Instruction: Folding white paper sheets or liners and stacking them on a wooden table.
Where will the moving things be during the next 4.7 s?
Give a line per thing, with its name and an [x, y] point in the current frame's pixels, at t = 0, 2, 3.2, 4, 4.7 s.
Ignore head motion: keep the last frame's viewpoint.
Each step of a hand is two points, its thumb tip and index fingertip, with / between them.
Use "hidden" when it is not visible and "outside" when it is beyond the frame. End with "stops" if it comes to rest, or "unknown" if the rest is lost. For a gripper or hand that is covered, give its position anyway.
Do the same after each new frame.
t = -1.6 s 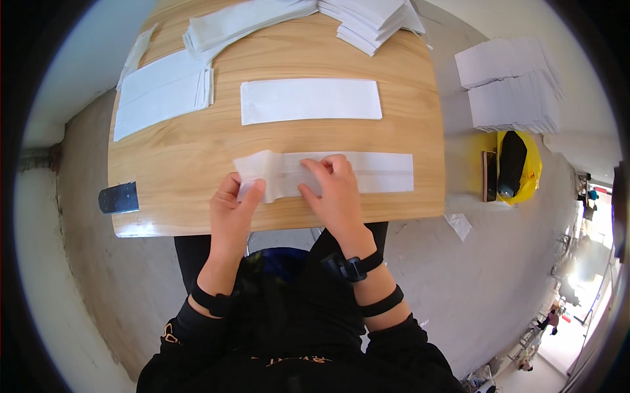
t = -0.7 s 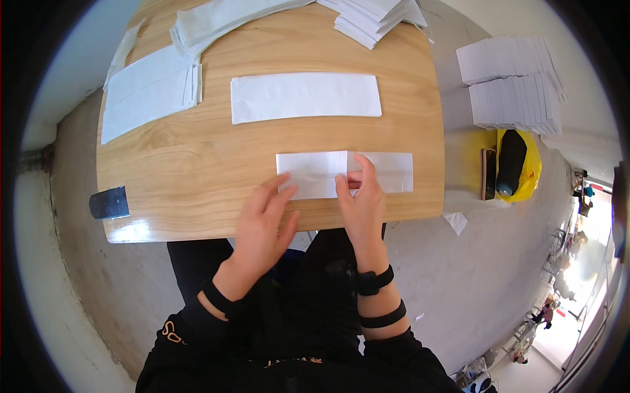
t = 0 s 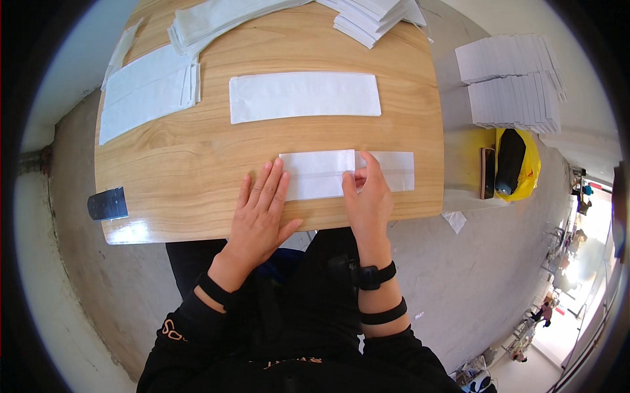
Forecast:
white paper liner sheet: hidden hidden hidden [309, 91] [213, 140]
left hand: [296, 222]/[286, 171] [287, 223]/[298, 165] [300, 205]/[300, 160] [255, 110]/[255, 109] [168, 179]/[164, 174]
right hand: [349, 175]/[363, 155] [336, 174]/[336, 148] [343, 160]/[347, 154] stops

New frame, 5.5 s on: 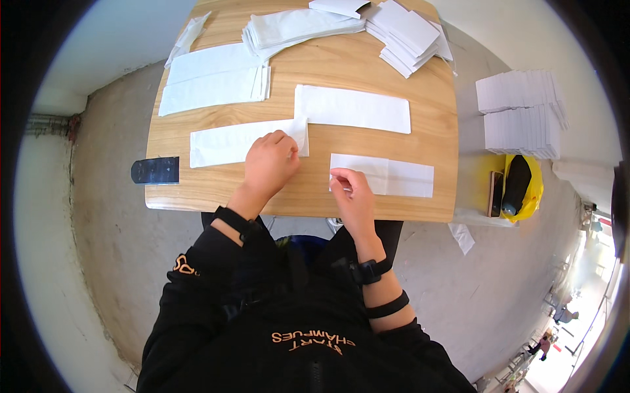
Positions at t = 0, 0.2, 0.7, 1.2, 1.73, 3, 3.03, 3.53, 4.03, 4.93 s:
white paper liner sheet: hidden hidden [255, 152] [271, 171] [301, 176] [348, 171] [348, 171] [323, 169] [323, 170] [307, 168]
white paper liner sheet: hidden hidden hidden [251, 165] [268, 171] [301, 167] [301, 167] [248, 159] [254, 168] [254, 168]
left hand: [292, 153]/[291, 152] [290, 158]/[288, 155] [297, 180]/[294, 177] [281, 174]/[280, 172] [268, 179]/[266, 179] [318, 181]/[318, 178] [317, 181]/[317, 178] [211, 184]/[205, 176] [324, 222]/[311, 174] [336, 226]/[336, 169]
right hand: [332, 181]/[333, 172] [314, 175]/[315, 165] [307, 179]/[309, 176] [322, 184]/[325, 181] [328, 179]/[335, 176] [382, 185]/[393, 172] [380, 185]/[390, 172] [378, 185]/[381, 172] [378, 186]/[381, 173] [424, 187]/[445, 184]

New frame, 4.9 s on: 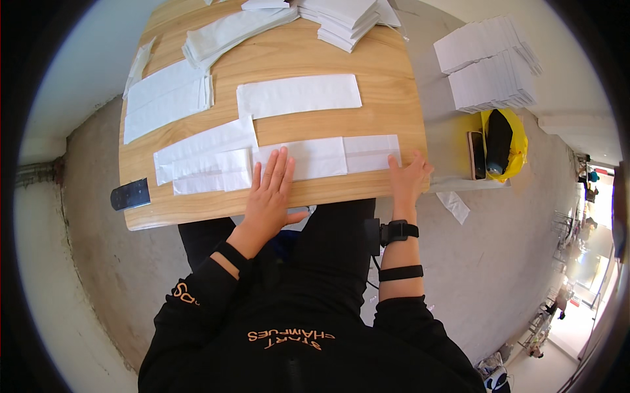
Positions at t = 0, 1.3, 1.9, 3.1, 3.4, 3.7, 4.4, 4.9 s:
folded white paper liner bundle: [360, 154] [319, 156] [318, 159] stops
white paper liner sheet: [293, 160] [293, 160] [293, 160] [293, 160] [293, 160] [293, 160] [274, 162] [246, 171]
white paper liner sheet: [214, 172] [214, 172] [214, 172] [214, 172] [214, 172] [214, 172] [219, 169] [248, 165]
left hand: [304, 215]/[289, 158] [300, 167]/[303, 152] [299, 167]/[292, 160] [324, 192]/[304, 145] [317, 182]/[308, 143] [310, 184]/[302, 145] [190, 183]/[181, 187] [251, 185]/[242, 181]
right hand: [392, 159]/[415, 152] [304, 170]/[310, 162] [341, 164]/[343, 151] [322, 147]/[332, 129] [310, 136]/[327, 116] [310, 134]/[326, 115] [311, 132]/[329, 112] [256, 175]/[259, 165]

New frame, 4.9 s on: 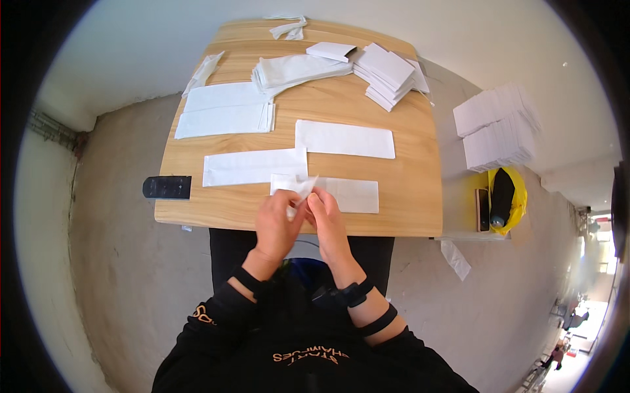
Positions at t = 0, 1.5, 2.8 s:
white paper liner sheet: [301, 188] [373, 199] [382, 200]
left hand: [300, 205]/[295, 199] [305, 211]/[307, 204] [297, 206]/[297, 202]
right hand: [310, 196]/[309, 191] [413, 195]/[413, 192] [338, 202]/[335, 189]

